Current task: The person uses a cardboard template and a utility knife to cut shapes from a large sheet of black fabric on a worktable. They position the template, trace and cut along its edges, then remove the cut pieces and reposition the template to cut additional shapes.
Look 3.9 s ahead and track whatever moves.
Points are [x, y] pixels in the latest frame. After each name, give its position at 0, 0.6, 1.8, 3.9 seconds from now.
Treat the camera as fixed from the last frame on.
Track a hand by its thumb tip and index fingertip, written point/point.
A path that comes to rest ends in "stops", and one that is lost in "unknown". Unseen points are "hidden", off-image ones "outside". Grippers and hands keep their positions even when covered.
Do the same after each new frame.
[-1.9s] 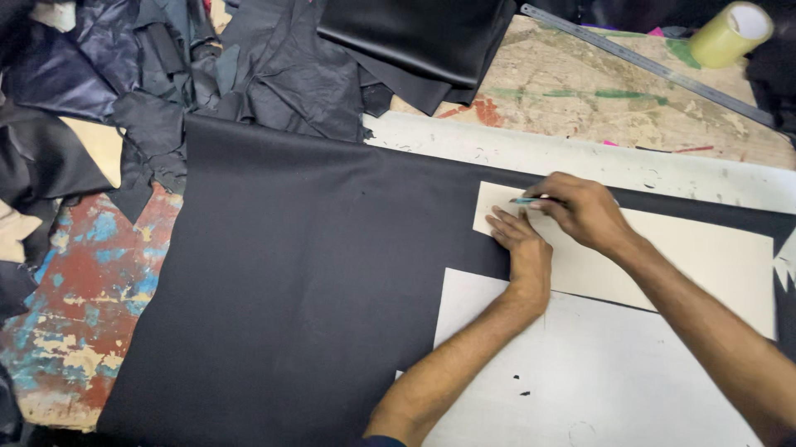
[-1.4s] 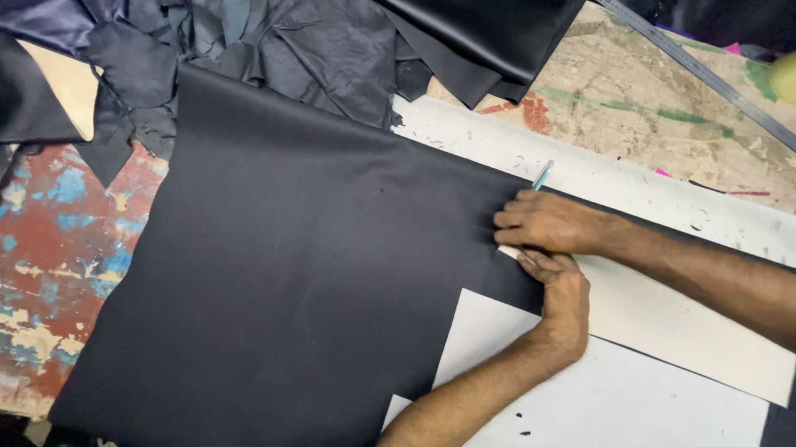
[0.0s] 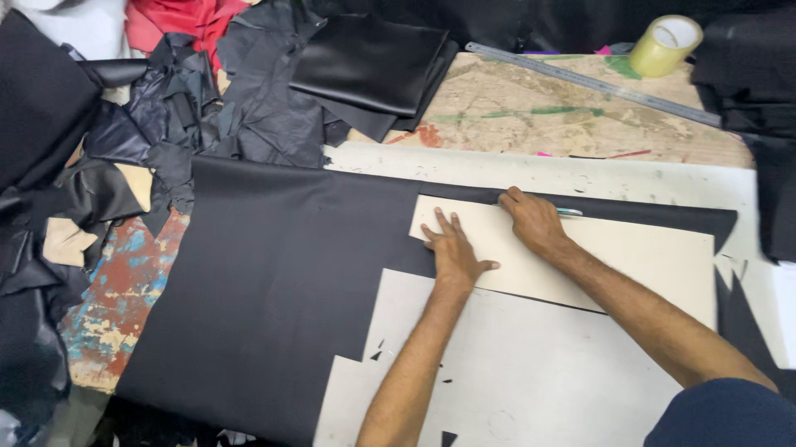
teal utility knife: [560, 211] outside [706, 304] outside
long wide cream cardboard template: [566, 261] [566, 261] [563, 260] outside
long narrow black fabric strip: [597, 206] [555, 199] [590, 119] [590, 119]
left hand: [497, 269]/[451, 214] [483, 261]/[438, 204] [461, 262]/[415, 244] [441, 198]/[440, 181]
right hand: [518, 212]/[503, 202] [721, 240]/[706, 231] [684, 299]/[708, 272] outside

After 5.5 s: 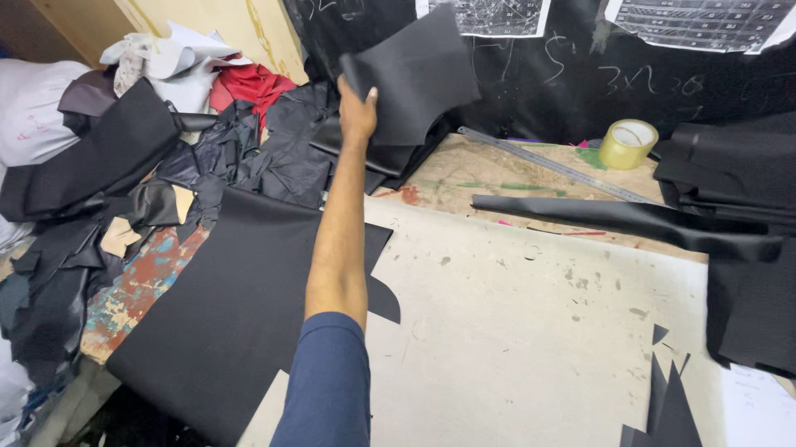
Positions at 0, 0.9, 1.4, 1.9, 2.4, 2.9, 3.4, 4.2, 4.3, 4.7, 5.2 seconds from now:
large black fabric sheet: [255, 310] [255, 310] [255, 310] [263, 314] [278, 312] [231, 332] [495, 279] [537, 374] [528, 375] outside [557, 278]
long black fabric panel: [410, 77] [380, 139] stops
left hand: [383, 71]/[327, 73] [242, 395]/[219, 379] [135, 345]/[85, 348] [142, 395]/[150, 385] [170, 417]/[193, 407] [141, 381]/[151, 375] outside/[504, 439] outside [492, 446]/outside [309, 381]/[385, 366] [234, 175]/[209, 107]

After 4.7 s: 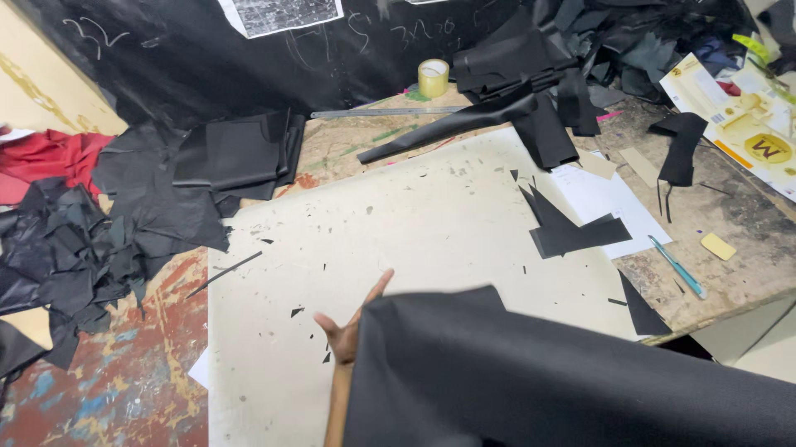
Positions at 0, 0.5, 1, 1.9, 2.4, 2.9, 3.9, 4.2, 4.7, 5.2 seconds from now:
large black fabric sheet: [547, 379] [453, 151] [368, 292] [351, 295] [388, 233] stops
long cardboard template with angled end: hidden hidden hidden hidden hidden hidden [676, 169] [696, 169] [668, 175] [668, 175]
short tapered cardboard template: hidden hidden hidden hidden hidden hidden outside outside outside [752, 183]
left hand: [344, 315]/[388, 270] [184, 176]/[124, 120] [224, 340]/[219, 312] [327, 303]/[287, 293] unknown

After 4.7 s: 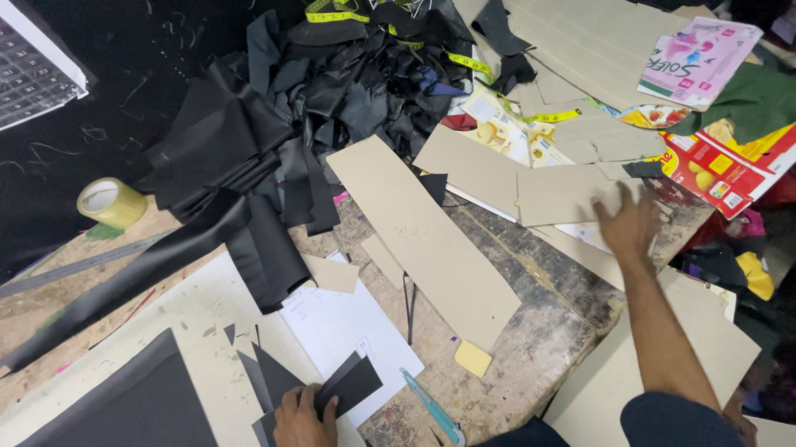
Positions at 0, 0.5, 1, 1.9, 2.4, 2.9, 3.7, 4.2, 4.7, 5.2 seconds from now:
rectangular cream cardboard template: [470, 168] [470, 168] [470, 168] [470, 168] [470, 168] [410, 221] [464, 176] outside outside outside
long cardboard template with angled end: [423, 242] [423, 242] [422, 246] [300, 288] [370, 292] [359, 292] [358, 286] [350, 286] stops
short tapered cardboard template: [578, 194] [493, 241] [484, 248] [484, 248] [450, 286] [433, 282] stops
white and gold printed cardboard: [572, 227] [572, 227] [572, 227] [490, 173] [429, 188] stops
left hand: [333, 405]/[315, 391] [441, 361]/[417, 330] [442, 311]/[396, 297] [307, 338]/[298, 324] [359, 338]/[347, 324] [344, 341]/[326, 323] [367, 338]/[341, 320] outside outside outside
right hand: [591, 204]/[618, 183] [490, 302]/[497, 264] [581, 254]/[623, 208] [474, 237]/[497, 198] [452, 252]/[437, 237] [444, 248]/[454, 220] [519, 198]/[523, 184] [335, 410]/[324, 359] outside/[230, 427] outside

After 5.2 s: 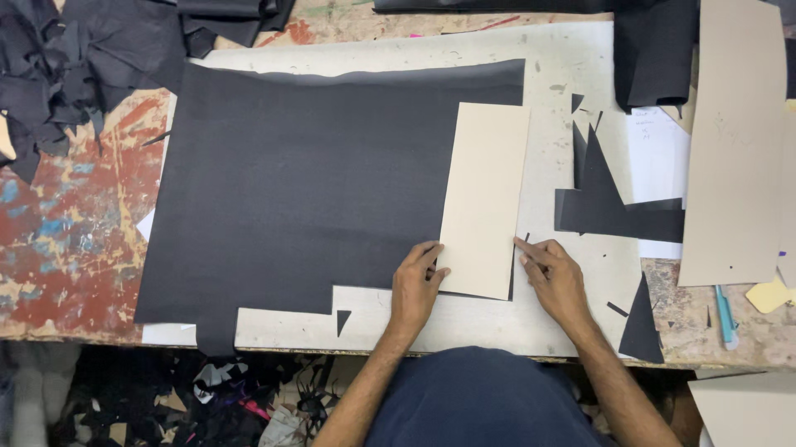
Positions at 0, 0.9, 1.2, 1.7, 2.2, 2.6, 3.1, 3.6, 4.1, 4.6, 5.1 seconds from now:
teal utility knife: [725, 317] [725, 317] [725, 317] [725, 317] [725, 317] [725, 317] [725, 317] [725, 317] [717, 309] [705, 354] [543, 142]
left hand: [449, 271]/[441, 245] [451, 298]/[451, 268] [451, 298]/[451, 270] [440, 287]/[451, 267] [447, 298]/[447, 263] [443, 295]/[446, 262] [467, 209]/[473, 209] [459, 218]/[494, 133] [457, 217]/[496, 130] [480, 206]/[503, 134] [494, 210]/[512, 137]
right hand: [522, 259]/[516, 241] [528, 264]/[519, 243] [528, 263]/[520, 242] [514, 274]/[518, 242] [511, 280]/[517, 244] [507, 282]/[514, 244] [502, 274]/[510, 238] [620, 282]/[629, 258] [696, 327]/[724, 305] [715, 332]/[723, 327] [540, 148]/[535, 132]

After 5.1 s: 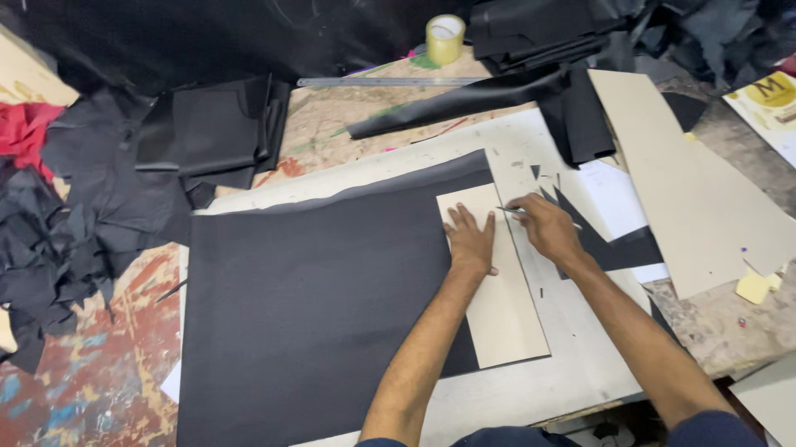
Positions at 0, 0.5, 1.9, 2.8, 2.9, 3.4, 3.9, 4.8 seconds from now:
teal utility knife: [522, 212] [475, 183] [444, 215] [502, 422] [504, 427] [533, 313] [530, 298] [660, 217]
rectangular cream cardboard template: [493, 276] [493, 276] [493, 276] [493, 276] [493, 276] [485, 273] [441, 254] [415, 276]
small rectangular black fabric piece: hidden hidden hidden hidden hidden hidden [488, 266] [584, 245]
left hand: [494, 275]/[489, 210] [493, 280]/[487, 216] [474, 222]/[463, 204] [481, 257]/[516, 199] [480, 265]/[513, 201] [499, 314]/[450, 284] [424, 285]/[411, 267] [406, 300]/[389, 278]
right hand: [520, 216]/[512, 205] [455, 197]/[443, 191] [450, 223]/[455, 209] [500, 436]/[501, 403] [506, 446]/[508, 414] [517, 327]/[534, 298] [515, 315]/[535, 296] [634, 217]/[615, 211]

